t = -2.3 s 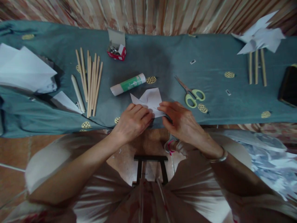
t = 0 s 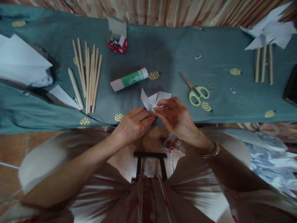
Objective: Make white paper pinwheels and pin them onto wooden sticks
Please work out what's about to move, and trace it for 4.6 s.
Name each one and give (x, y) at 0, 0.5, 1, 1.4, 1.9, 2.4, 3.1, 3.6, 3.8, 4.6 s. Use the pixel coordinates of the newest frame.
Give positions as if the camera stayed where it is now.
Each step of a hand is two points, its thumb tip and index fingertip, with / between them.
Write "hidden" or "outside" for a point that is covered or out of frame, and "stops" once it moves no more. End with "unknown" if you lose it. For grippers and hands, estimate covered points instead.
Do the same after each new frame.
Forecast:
left hand: (153, 122)/(156, 119) (153, 121)/(155, 120) (153, 121)/(155, 118) (141, 108)/(143, 108) (153, 117)/(152, 115) (151, 119)/(150, 119) (153, 121)/(156, 119) stops
right hand: (157, 113)/(152, 114) (160, 112)/(151, 112) (163, 113)/(154, 109) (171, 104)/(162, 102) (168, 107)/(161, 108) (164, 113)/(160, 113) (160, 109)/(158, 113) (160, 110)/(159, 114) (160, 110)/(158, 114) (163, 112)/(154, 111)

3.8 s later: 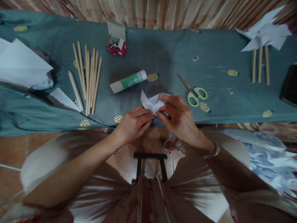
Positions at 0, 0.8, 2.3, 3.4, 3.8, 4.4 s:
white paper pinwheel: (154, 105) (153, 105) (152, 106) (139, 89) (130, 83) (136, 79)
left hand: (152, 120)/(156, 119) (152, 120)/(157, 119) (138, 109)/(139, 112) (142, 93)/(136, 82) (133, 87)/(130, 78) (132, 81)/(128, 67)
right hand: (159, 111)/(157, 115) (162, 113)/(154, 112) (158, 116)/(150, 112) (146, 109)/(136, 95) (142, 101)/(130, 89) (143, 80)/(151, 60)

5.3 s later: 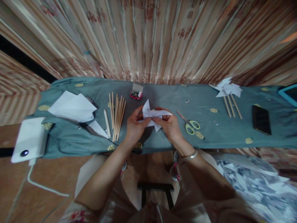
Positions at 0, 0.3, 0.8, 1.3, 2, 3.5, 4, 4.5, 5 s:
white paper pinwheel: (153, 116) (146, 112) (146, 115) (142, 117) (139, 113) (151, 112) stops
metal thumbtack: hidden hidden hidden hidden (143, 95) (153, 115) stops
left hand: (152, 119)/(147, 108) (147, 116)/(141, 105) (145, 118)/(141, 107) (141, 121)/(138, 109) (138, 117)/(134, 106) (153, 115)/(148, 105) stops
right hand: (152, 118)/(156, 110) (159, 104)/(157, 103) (141, 90)/(138, 90) (136, 94)/(135, 96) (140, 93)/(145, 95) (153, 117)/(154, 117) (154, 118)/(154, 118) (153, 118)/(155, 117) (153, 117)/(158, 109)

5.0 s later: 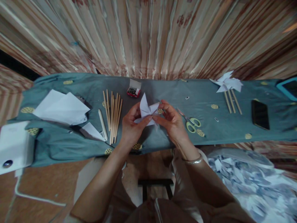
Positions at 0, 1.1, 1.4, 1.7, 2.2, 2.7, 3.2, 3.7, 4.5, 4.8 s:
left hand: (154, 117)/(146, 104) (154, 116)/(150, 115) (153, 116)/(150, 114) (152, 116)/(150, 115) (152, 116)/(148, 119) (151, 116)/(149, 119) (151, 115)/(150, 118) (151, 116)/(150, 117) stops

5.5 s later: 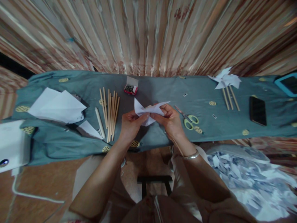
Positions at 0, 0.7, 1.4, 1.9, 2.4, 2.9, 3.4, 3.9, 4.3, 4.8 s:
white paper pinwheel: (149, 111) (151, 113) (169, 121) (169, 131) (166, 155) (163, 145) (162, 143) (162, 143) (162, 142) (160, 140)
metal thumbtack: hidden hidden (170, 121) hidden hidden hidden hidden hidden hidden (162, 138)
wooden stick: (116, 119) (116, 119) (116, 112) (123, 115) (160, 158) (160, 156) (159, 157) (159, 157) (159, 157) (160, 161)
left hand: (150, 113)/(148, 112) (153, 115)/(149, 114) (118, 115)/(118, 110) (126, 116)/(127, 113) (163, 157)/(159, 154) (162, 154)/(161, 153) (162, 153)/(161, 153) (162, 153)/(162, 153) (162, 153)/(161, 154) (164, 156)/(162, 154)
right hand: (151, 114)/(156, 110) (151, 116)/(155, 110) (171, 123)/(174, 118) (173, 132)/(174, 128) (170, 154)/(169, 151) (169, 145)/(165, 143) (168, 142)/(164, 141) (168, 142)/(164, 140) (166, 141)/(163, 140) (164, 138)/(163, 137)

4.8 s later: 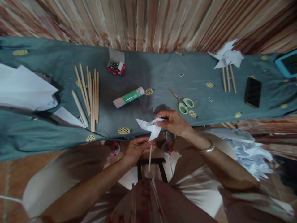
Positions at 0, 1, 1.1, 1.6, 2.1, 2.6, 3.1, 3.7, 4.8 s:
white paper pinwheel: (152, 126) (152, 122) (152, 122) (151, 123) (151, 122) (151, 124) (151, 124) (152, 123) (155, 79)
metal thumbtack: (154, 124) hidden hidden hidden hidden hidden hidden hidden (155, 78)
wooden stick: (151, 147) (154, 150) (154, 150) (156, 150) (155, 150) (146, 152) (141, 150) (144, 151) (153, 114)
left hand: (155, 142)/(154, 140) (158, 143)/(157, 142) (158, 143)/(157, 142) (160, 143)/(158, 143) (159, 144)/(158, 142) (154, 145)/(153, 143) (151, 144)/(149, 142) (153, 144)/(151, 143) (161, 105)/(156, 104)

